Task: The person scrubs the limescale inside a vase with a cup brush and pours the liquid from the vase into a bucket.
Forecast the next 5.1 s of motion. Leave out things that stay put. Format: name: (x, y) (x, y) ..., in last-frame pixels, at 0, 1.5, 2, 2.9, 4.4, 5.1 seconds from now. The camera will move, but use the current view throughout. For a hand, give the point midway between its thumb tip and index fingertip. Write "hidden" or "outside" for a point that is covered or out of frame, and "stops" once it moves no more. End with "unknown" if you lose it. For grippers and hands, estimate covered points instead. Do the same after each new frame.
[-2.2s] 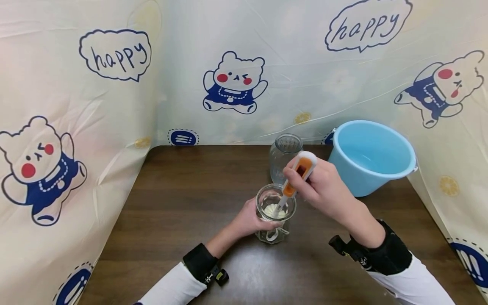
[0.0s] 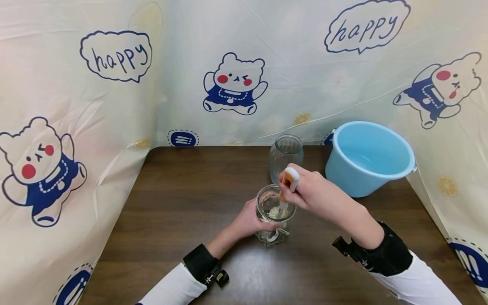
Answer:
white and orange cup brush: (283, 199) (293, 193) (289, 198) (286, 198) (283, 198) (288, 194)
right hand: (275, 187) (294, 164) (288, 174) (279, 181) (274, 184) (286, 173)

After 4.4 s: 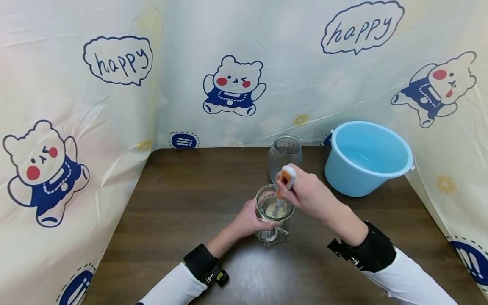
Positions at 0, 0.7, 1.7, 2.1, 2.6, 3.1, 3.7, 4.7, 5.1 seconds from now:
white and orange cup brush: (281, 197) (285, 192) (280, 204) (291, 191) (280, 198) (289, 189) (281, 198) (286, 195) (278, 200)
right hand: (272, 182) (283, 171) (273, 188) (291, 173) (273, 182) (286, 170) (277, 180) (282, 176) (269, 187)

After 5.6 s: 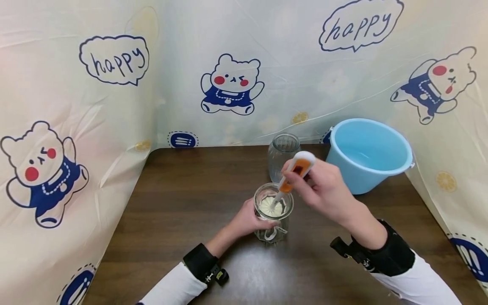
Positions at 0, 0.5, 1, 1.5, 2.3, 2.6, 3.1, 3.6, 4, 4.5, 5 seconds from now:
white and orange cup brush: (283, 191) (282, 197) (286, 194) (279, 202) (276, 201) (274, 200) (275, 201) (274, 200) (283, 190) (313, 171) (368, 160)
left hand: (270, 210) (270, 210) (271, 211) (269, 209) (270, 209) (270, 209) (269, 210) (269, 207) (260, 209) (238, 198) (229, 192)
right hand: (277, 175) (276, 181) (283, 176) (273, 184) (270, 182) (270, 188) (269, 197) (268, 197) (274, 185) (312, 156) (375, 137)

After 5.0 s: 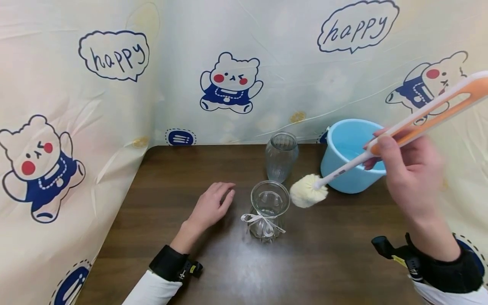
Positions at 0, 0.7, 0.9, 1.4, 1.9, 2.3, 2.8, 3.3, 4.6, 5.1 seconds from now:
white and orange cup brush: (364, 157) (345, 200) (342, 214) (344, 232) (348, 238) stops
left hand: (227, 190) (217, 191) (216, 191) (217, 196) (216, 196) (217, 196) (214, 195) (212, 194) stops
right hand: (372, 134) (334, 184) (327, 194) (320, 211) (322, 215) (328, 213) (329, 212) (327, 200) (263, 206) (257, 207)

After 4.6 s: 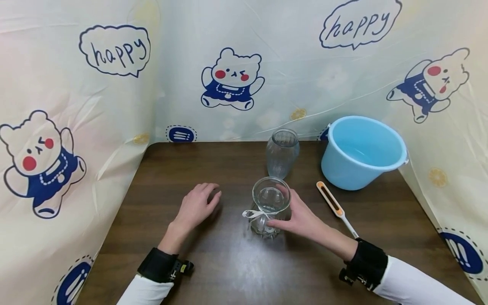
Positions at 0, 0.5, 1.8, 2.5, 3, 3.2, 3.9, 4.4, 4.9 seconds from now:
clear glass vase with white ribbon: (270, 208) (270, 208) (308, 202) (402, 168) (424, 155) (426, 151) (441, 139) (439, 133) (433, 132)
right hand: (264, 203) (259, 204) (296, 192) (383, 148) (397, 135) (399, 137) (404, 138) (395, 139) (393, 137)

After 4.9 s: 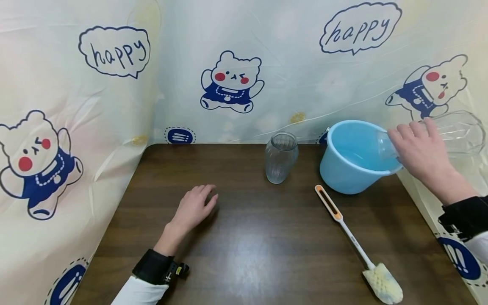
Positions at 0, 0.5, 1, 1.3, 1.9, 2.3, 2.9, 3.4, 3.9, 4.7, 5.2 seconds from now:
clear glass vase with white ribbon: (432, 137) (431, 139) (437, 146) (431, 151) (402, 156) (378, 160) (338, 169) (298, 185) (274, 200) (261, 209) (262, 210)
left hand: (209, 193) (210, 193) (208, 192) (207, 192) (209, 192) (209, 192) (209, 193) (211, 192) (212, 195) (226, 202) (235, 209)
right hand: (392, 142) (390, 144) (397, 142) (401, 143) (386, 140) (361, 148) (324, 161) (286, 179) (262, 193) (250, 202) (251, 202)

